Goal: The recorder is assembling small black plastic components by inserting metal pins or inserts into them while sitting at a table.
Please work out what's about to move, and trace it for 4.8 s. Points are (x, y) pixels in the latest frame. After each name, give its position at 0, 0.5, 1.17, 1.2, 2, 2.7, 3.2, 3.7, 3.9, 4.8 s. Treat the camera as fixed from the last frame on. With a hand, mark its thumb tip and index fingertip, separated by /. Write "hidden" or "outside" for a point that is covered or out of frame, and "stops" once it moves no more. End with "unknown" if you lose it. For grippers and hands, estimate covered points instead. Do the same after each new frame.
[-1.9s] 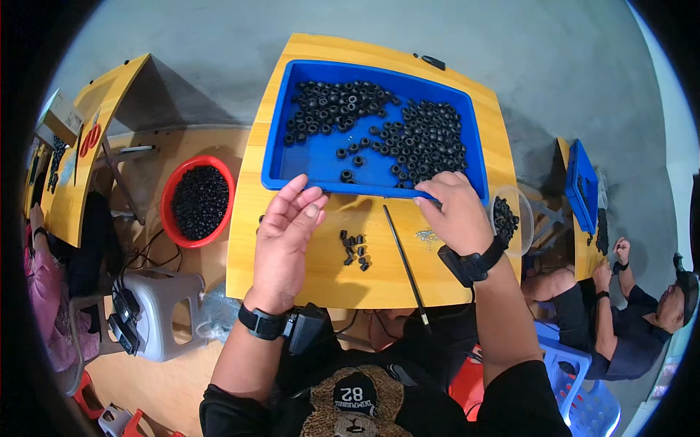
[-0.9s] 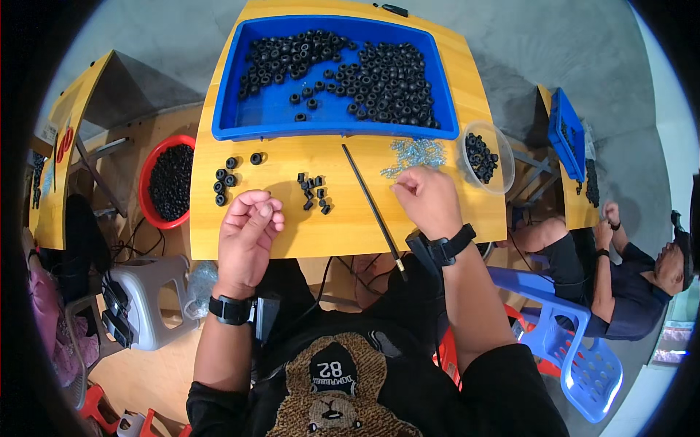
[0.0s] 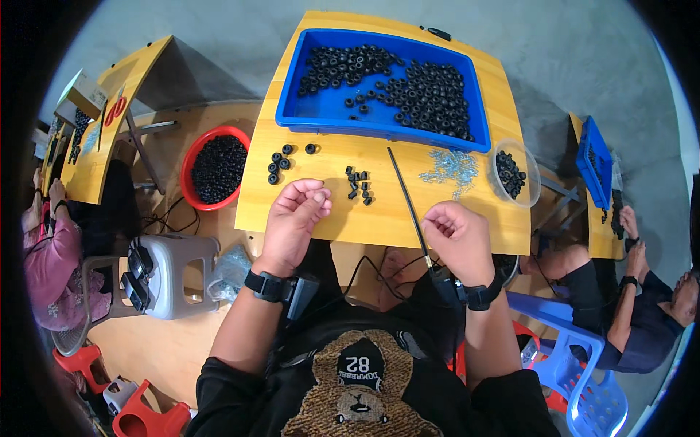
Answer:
round black plastic cap: (311, 149) (311, 149) (326, 155) (327, 158) (344, 275) (339, 281) (348, 278) (349, 278) (347, 278) hidden
small metal spring: hidden hidden hidden hidden (370, 271) (358, 281) (363, 276) (356, 275) hidden hidden
left hand: (317, 197)/(318, 186) (317, 172)/(310, 160) (322, 162)/(316, 157) (324, 165)/(319, 160) (331, 271)/(344, 256) (331, 271)/(352, 262) (339, 275)/(349, 257) (340, 272)/(354, 260) (340, 272)/(353, 260) (329, 262)/(340, 250)
right hand: (424, 225)/(428, 223) (399, 251)/(397, 246) (416, 253)/(415, 250) (417, 253)/(416, 250) (379, 280)/(376, 268) (369, 287)/(359, 278) (378, 283)/(370, 274) (373, 281)/(363, 274) (366, 278)/(358, 271) (348, 292)/(336, 265)

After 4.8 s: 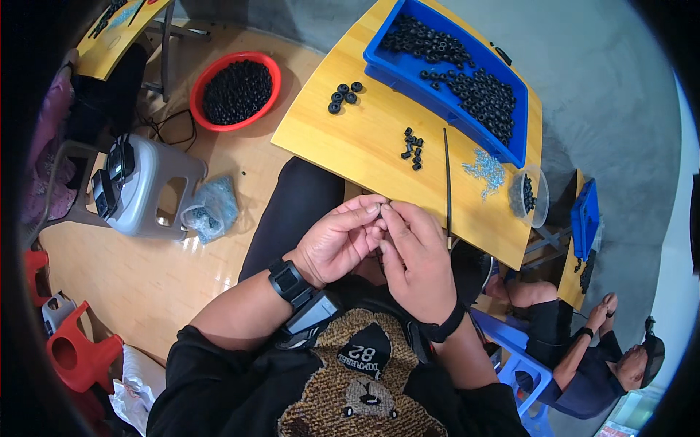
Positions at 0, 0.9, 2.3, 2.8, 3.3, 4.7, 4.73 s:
round black plastic cap: hidden (385, 228) (367, 195) (377, 205) (392, 237) (396, 253) (396, 252)
small black plastic insert: (417, 166) (417, 166) (417, 163) (446, 178) (419, 239) (406, 261) (406, 261)
left hand: (368, 210)/(383, 201) (374, 224)/(384, 218) (354, 192)/(365, 188) (364, 201)/(376, 197) (378, 233)/(390, 226) (380, 250)/(392, 240) (379, 250)/(392, 240)
right hand: (387, 245)/(388, 212) (479, 226)/(479, 223) (412, 169)/(420, 167) (443, 182)/(444, 178) (421, 247)/(416, 229) (407, 266)/(409, 256) (407, 266)/(408, 257)

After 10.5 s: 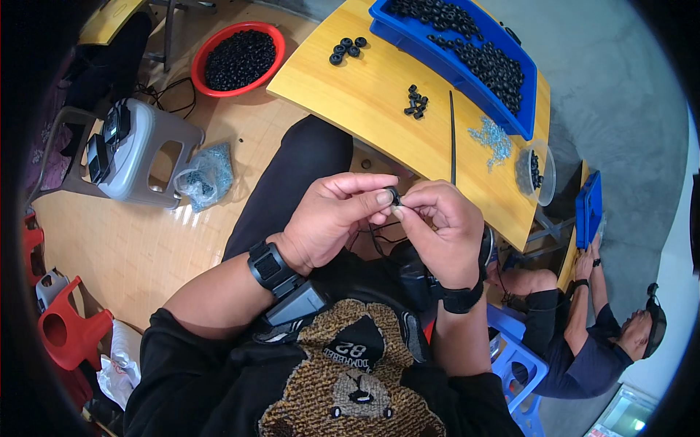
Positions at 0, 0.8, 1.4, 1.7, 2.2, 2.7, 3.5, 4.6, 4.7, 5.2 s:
round black plastic cap: (393, 197) (391, 218) (387, 243) (385, 239) (388, 250) (456, 217) (524, 180) hidden hidden hidden
left hand: (378, 198)/(391, 182) (383, 216)/(377, 191) (378, 247)/(380, 220) (379, 247)/(384, 215) (379, 256)/(388, 226) (376, 238)/(390, 222) (370, 195)/(374, 189) (360, 169)/(361, 165) (354, 164)/(358, 159) (355, 155)/(356, 155)
right hand: (400, 211)/(408, 204) (399, 230)/(384, 204) (379, 261)/(367, 237) (382, 261)/(376, 244) (380, 275)/(377, 258) (377, 263)/(376, 248) (515, 180)/(510, 180) (416, 132)/(416, 132) (411, 127)/(410, 127) (410, 124)/(411, 115)

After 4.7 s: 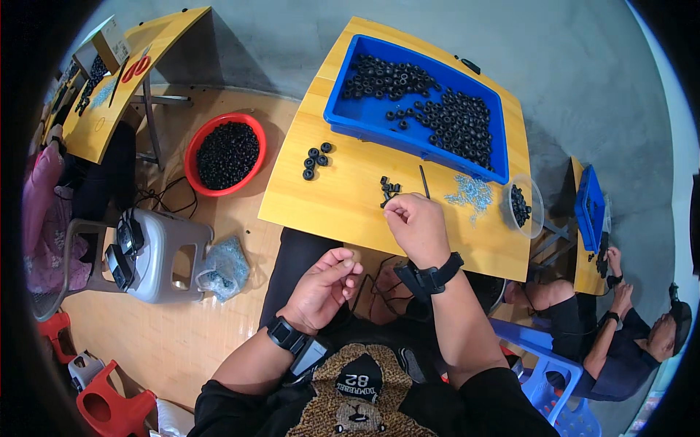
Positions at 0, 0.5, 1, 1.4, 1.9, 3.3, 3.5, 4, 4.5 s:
small black plastic insert: (384, 204) (387, 203) (448, 239) (428, 246) (421, 260) (398, 278) (374, 249) (357, 197) (346, 187)
left hand: (346, 263)/(348, 258) (345, 255)/(346, 254) (339, 241)/(340, 237) (408, 246)/(416, 242) (400, 258)/(412, 260) (381, 274)/(389, 275) (363, 246)/(370, 248) (350, 200)/(358, 201) (334, 195)/(347, 196)
right hand: (389, 215)/(389, 214) (388, 209)/(387, 201) (439, 244)/(443, 240) (427, 254)/(427, 244) (423, 269)/(424, 256) (397, 288)/(396, 275) (433, 252)/(433, 237) (429, 121)/(428, 115) (407, 134)/(407, 129)

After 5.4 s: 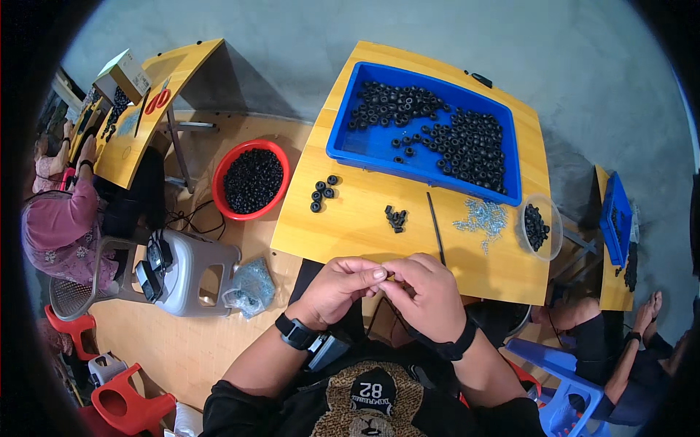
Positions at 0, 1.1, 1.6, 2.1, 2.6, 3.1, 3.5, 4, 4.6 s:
small black plastic insert: (388, 274) (343, 231) (343, 234) (344, 237) (346, 240) (347, 242) (346, 241) (343, 229) (345, 225)
handful of round black caps: hidden hidden (405, 160) (398, 169) (396, 178) (397, 173) (400, 162) (436, 220) (416, 230)
left hand: (378, 273)/(387, 275) (332, 229)/(346, 234) (332, 232)/(346, 237) (333, 234)/(348, 241) (337, 238)/(350, 245) (338, 241)/(352, 246) (337, 240)/(351, 245) (331, 226)/(346, 233) (334, 221)/(347, 226)
right hand: (386, 287)/(387, 272) (389, 151)/(399, 134) (417, 167)/(404, 142) (404, 180)/(391, 152) (411, 180)/(385, 177) (404, 181)/(391, 187) (404, 171)/(393, 162) (439, 235)/(430, 211) (416, 239)/(412, 225)

